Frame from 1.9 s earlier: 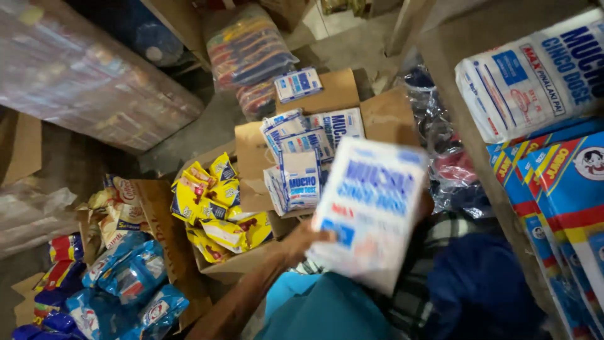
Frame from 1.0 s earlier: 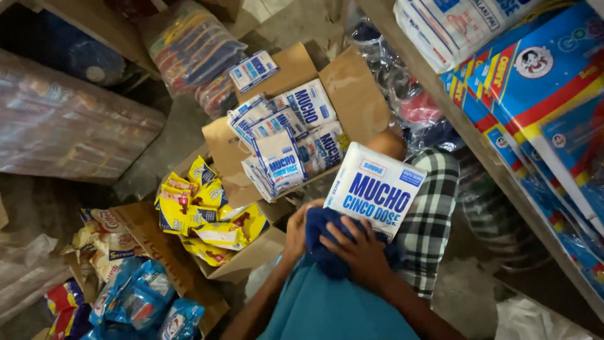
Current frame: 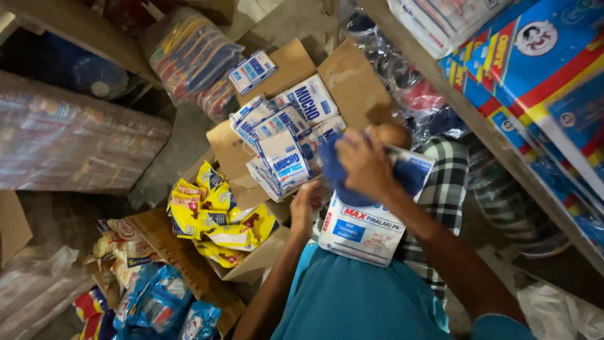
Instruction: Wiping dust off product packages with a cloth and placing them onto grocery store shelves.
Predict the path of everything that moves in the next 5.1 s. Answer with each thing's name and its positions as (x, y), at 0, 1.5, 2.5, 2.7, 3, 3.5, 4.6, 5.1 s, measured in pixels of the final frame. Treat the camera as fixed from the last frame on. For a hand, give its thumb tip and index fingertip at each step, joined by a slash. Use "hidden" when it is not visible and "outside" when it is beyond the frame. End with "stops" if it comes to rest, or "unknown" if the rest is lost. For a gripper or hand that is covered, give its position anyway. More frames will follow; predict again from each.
large white Mucho Cinco Dose pack: (376, 206) (352, 192) (347, 196) (352, 197) (354, 189) (385, 185) (361, 192) (362, 195)
dark blue cloth: (363, 170) (381, 224) (375, 172) (390, 165) (380, 228) (456, 199) (436, 234) (380, 202)
left hand: (307, 185)/(320, 183) (338, 171)/(331, 163) (318, 180)/(326, 179) (339, 193)/(337, 183) (340, 187)/(339, 177) (365, 174)/(377, 173) (348, 197)/(346, 183) (340, 196)/(342, 180)
right hand: (345, 175)/(340, 159) (373, 236)/(381, 219) (354, 189)/(352, 164) (377, 169)/(401, 144) (378, 213)/(383, 207) (448, 207)/(451, 203) (418, 249)/(428, 203) (350, 238)/(340, 210)

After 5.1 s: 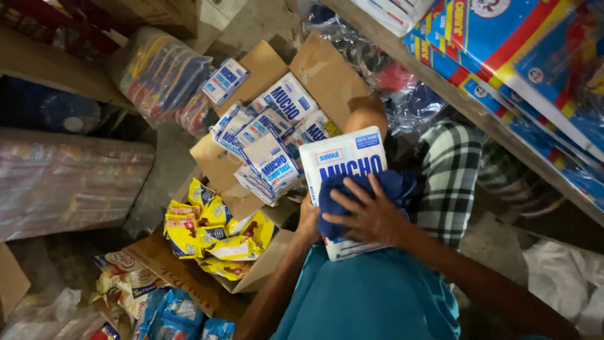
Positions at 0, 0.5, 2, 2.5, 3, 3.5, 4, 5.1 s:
large white Mucho Cinco Dose pack: (349, 192) (348, 191) (319, 215) (320, 224) (329, 229) (325, 224) (331, 219) (341, 217)
dark blue cloth: (363, 196) (376, 155) (354, 192) (353, 213) (335, 192) (382, 215) (380, 206) (354, 221)
left hand: (328, 198)/(328, 182) (330, 199)/(328, 187) (276, 181)/(301, 176) (255, 219)/(277, 214) (283, 231)/(279, 214) (279, 217)/(290, 216) (287, 223)/(311, 223) (286, 229)/(308, 227)
right hand: (344, 239)/(325, 215) (362, 169)/(375, 142) (324, 218)/(325, 187) (328, 245)/(323, 226) (292, 217)/(295, 191) (372, 233)/(382, 202) (365, 234)/(361, 209) (345, 245)/(332, 230)

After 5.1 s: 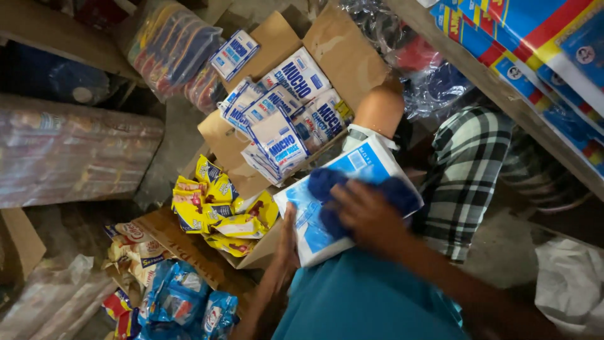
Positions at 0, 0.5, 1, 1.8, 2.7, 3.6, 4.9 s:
large white Mucho Cinco Dose pack: (344, 198) (339, 191) (328, 200) (334, 205) (336, 176) (396, 148) (396, 155)
dark blue cloth: (359, 200) (371, 177) (359, 170) (374, 180) (325, 198) (534, 120) (452, 242)
left hand: (289, 208)/(311, 207) (290, 199)/(321, 197) (288, 196)/(301, 192) (302, 216)/(298, 203) (263, 173)/(294, 171) (377, 145)/(361, 119) (351, 144)/(352, 135)
right hand: (348, 223)/(336, 208) (370, 200)/(363, 185) (351, 182)/(347, 166) (373, 190)/(362, 167) (334, 219)/(307, 201) (519, 157)/(541, 130) (453, 238)/(455, 238)

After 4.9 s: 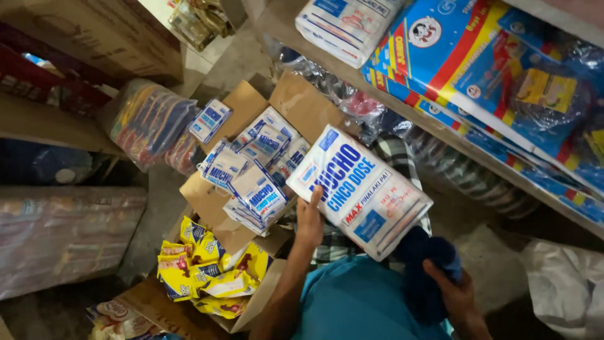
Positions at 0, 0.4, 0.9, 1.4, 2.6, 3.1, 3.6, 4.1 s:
large white Mucho Cinco Dose pack: (359, 192) (357, 188) (352, 194) (328, 199) (343, 7) (339, 8) (351, 5) (325, 37)
dark blue cloth: (429, 269) (475, 257) (438, 216) (388, 233) (335, 97) (314, 95) (333, 96) (298, 155)
left hand: (317, 187)/(318, 178) (318, 200)/(318, 197) (367, 235)/(371, 230) (323, 223)/(300, 211) outside (275, 15)/(286, 11) (285, 15)/(290, 14) (245, 181)/(239, 175)
right hand: (429, 265)/(432, 265) (476, 255)/(485, 249) (432, 219)/(433, 200) (387, 240)/(389, 215) (323, 108)/(330, 89) (326, 109)/(334, 71) (334, 115)/(349, 87) (298, 151)/(306, 142)

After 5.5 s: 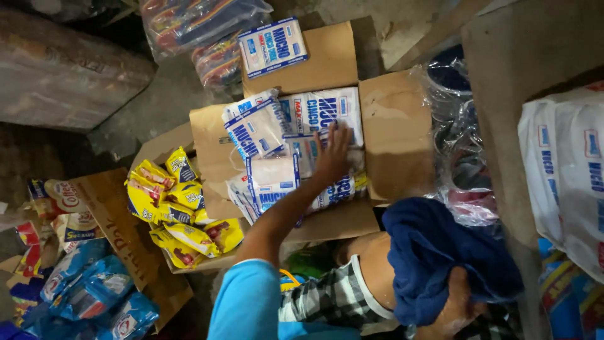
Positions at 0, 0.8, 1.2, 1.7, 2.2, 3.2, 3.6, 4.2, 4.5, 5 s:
dark blue cloth: (444, 255) (440, 250) (437, 252) (437, 240) (446, 268) outside outside (423, 338) outside outside
large white Mucho Cinco Dose pack: (332, 184) (337, 179) (335, 185) (337, 180) (337, 169) outside (380, 283) (367, 305) (372, 321) (350, 301)
small white Mucho packet: (310, 153) (336, 136) stops
left hand: (354, 162)/(349, 129) (348, 174)/(338, 152) (354, 185)/(338, 165) (342, 192)/(331, 166) (332, 207)/(292, 179) (304, 258)/(303, 260) (329, 236)/(347, 243) (338, 276)/(332, 258) (338, 285)/(336, 272) (309, 273)/(315, 258)
right hand: (449, 267)/(461, 256) (451, 268)/(469, 258) (449, 265)/(468, 257) (451, 250)/(461, 243) (462, 279)/(463, 269) outside outside outside outside outside

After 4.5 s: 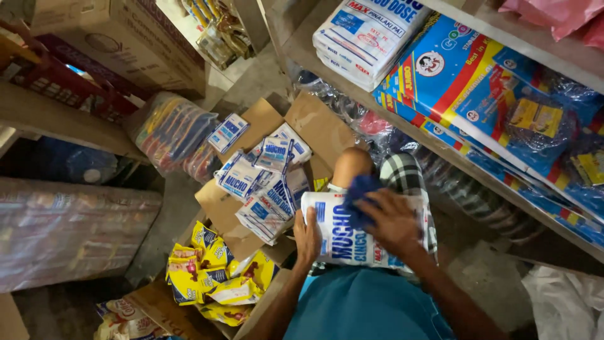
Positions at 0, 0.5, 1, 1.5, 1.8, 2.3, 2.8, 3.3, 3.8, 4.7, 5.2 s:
dark blue cloth: (366, 200) (369, 202) (332, 233) (386, 199) (408, 234) (410, 225) (485, 246) (399, 228) (357, 215) (335, 187) (335, 246)
large white Mucho Cinco Dose pack: (363, 229) (347, 232) (359, 228) (353, 218) (348, 212) (346, 217) (367, 224) (315, 212) (324, 198) (314, 217) (313, 206)
left hand: (311, 209)/(315, 211) (294, 219)/(301, 216) (295, 202)/(315, 203) (335, 197)/(323, 173) (382, 219)/(381, 183) (383, 223)/(387, 181) (375, 245)/(369, 201) (332, 229)/(312, 204) (306, 207)/(289, 183) (288, 187)/(293, 184) (286, 188)/(301, 187)
right hand: (365, 227)/(358, 203) (369, 223)/(366, 200) (339, 262)/(315, 244) (383, 216)/(374, 195) (411, 262)/(412, 228) (408, 245)/(414, 212) (488, 261)/(489, 243) (391, 256)/(390, 218) (360, 199)/(358, 188) (332, 206)/(312, 183) (334, 265)/(320, 253)

